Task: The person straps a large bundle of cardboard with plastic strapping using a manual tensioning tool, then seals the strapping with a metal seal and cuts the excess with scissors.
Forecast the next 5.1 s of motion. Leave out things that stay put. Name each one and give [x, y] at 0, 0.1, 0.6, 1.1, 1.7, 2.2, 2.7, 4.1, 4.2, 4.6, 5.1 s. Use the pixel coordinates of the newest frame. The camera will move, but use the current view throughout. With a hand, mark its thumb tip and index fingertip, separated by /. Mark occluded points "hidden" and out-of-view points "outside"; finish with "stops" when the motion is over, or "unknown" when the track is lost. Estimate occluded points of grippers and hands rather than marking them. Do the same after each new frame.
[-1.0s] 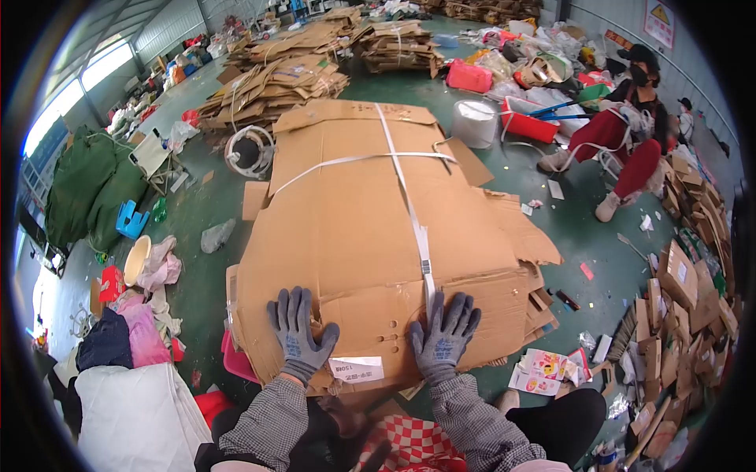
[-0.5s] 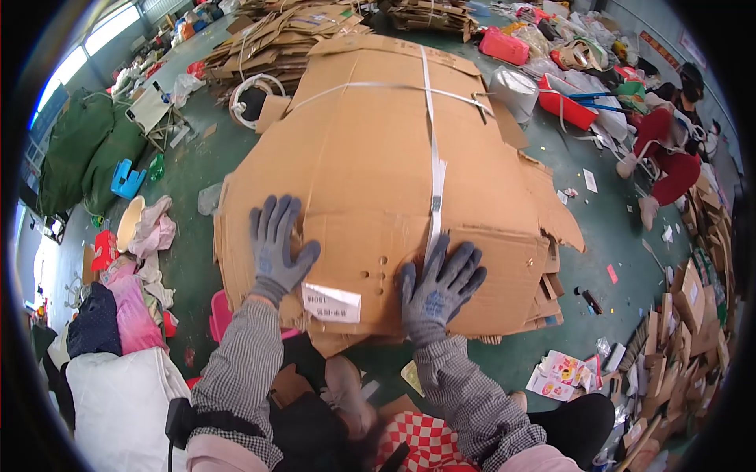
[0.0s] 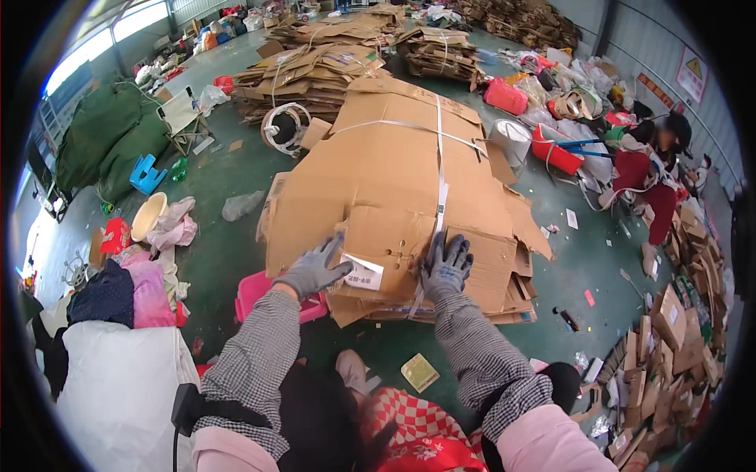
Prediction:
strapped cardboard bundle: [396, 201] [397, 196] [396, 134] stops
pink plastic bin with tools: [269, 300] [269, 300] [269, 300] [269, 300] [269, 300] [269, 300] [269, 300] [287, 197] [289, 204] [295, 285] [279, 334]
left hand: [345, 266]/[332, 236] [319, 285]/[312, 263] [235, 385]/[240, 373] [237, 404]/[243, 402] [247, 432]/[251, 424] [255, 427]/[264, 419] [298, 351]/[303, 343] [295, 217]/[288, 207] [296, 234]/[289, 225] [293, 297]/[273, 277] [309, 367]/[309, 362]
right hand: [422, 262]/[443, 236] [435, 266]/[447, 238] [449, 287]/[454, 276] [439, 341]/[442, 330] [419, 387]/[422, 372] [381, 469]/[381, 447] [461, 346]/[460, 318] [408, 168]/[414, 145] [409, 168]/[415, 144] [411, 168]/[417, 145] [565, 317]/[574, 307]

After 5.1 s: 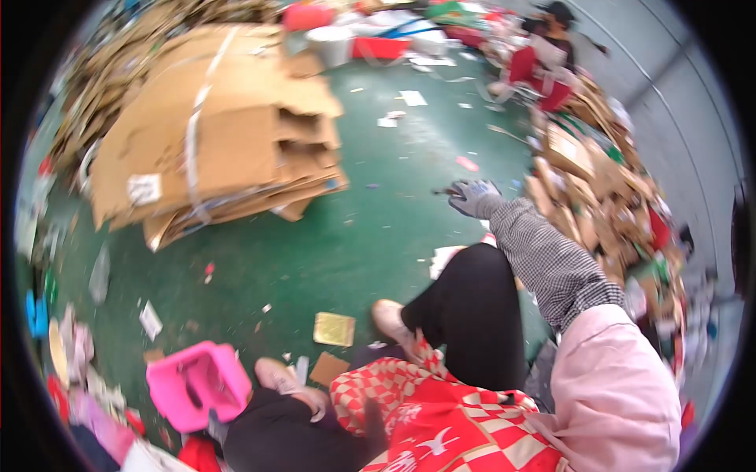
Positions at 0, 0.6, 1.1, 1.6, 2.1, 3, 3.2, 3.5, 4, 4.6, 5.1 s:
pink plastic bin with tools: [198, 385] [203, 328] [489, 194] [527, 200] [534, 173] [570, 144] [573, 150] [576, 153] [576, 154] [547, 116] [543, 131]
low purple stool: [378, 354] [378, 354] [378, 354] [378, 354] [378, 354] [378, 354] [378, 354] [429, 339] [438, 346] hidden hidden
left hand: [244, 394]/[241, 389] [211, 388]/[211, 350] [471, 246]/[455, 227] [517, 232]/[508, 222] [520, 204]/[513, 197] [561, 171]/[551, 161] [565, 171]/[556, 161] [571, 167]/[564, 160] [571, 159]/[566, 157] [541, 134]/[536, 130] [542, 141]/[534, 138]
right hand: [450, 203]/[455, 187] [510, 379]/[509, 371] [522, 392]/[523, 385] [598, 293]/[591, 294] [620, 249]/[615, 239] [609, 217]/[600, 211] [534, 320]/[524, 316] [515, 353]/[508, 351] [519, 346]/[513, 344] [577, 200]/[568, 190] [581, 244]/[583, 238]

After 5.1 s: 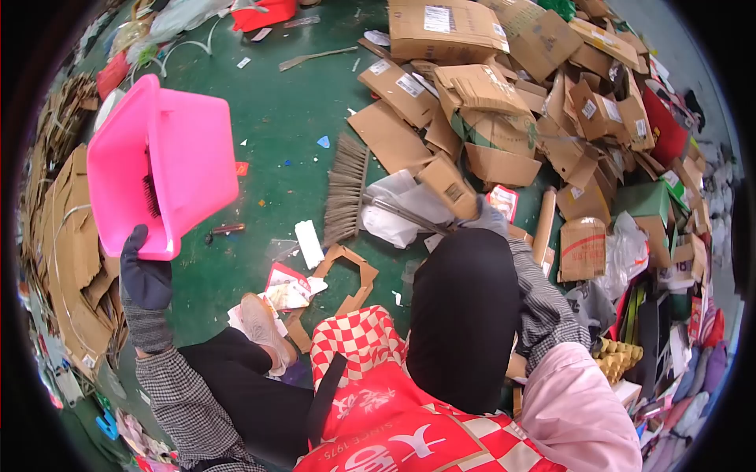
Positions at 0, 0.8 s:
pink plastic bin with tools: [159, 168] [187, 158]
left hand: [134, 235]/[141, 219] [163, 217]/[172, 199]
right hand: [458, 226]/[478, 197] [464, 250]/[476, 238]

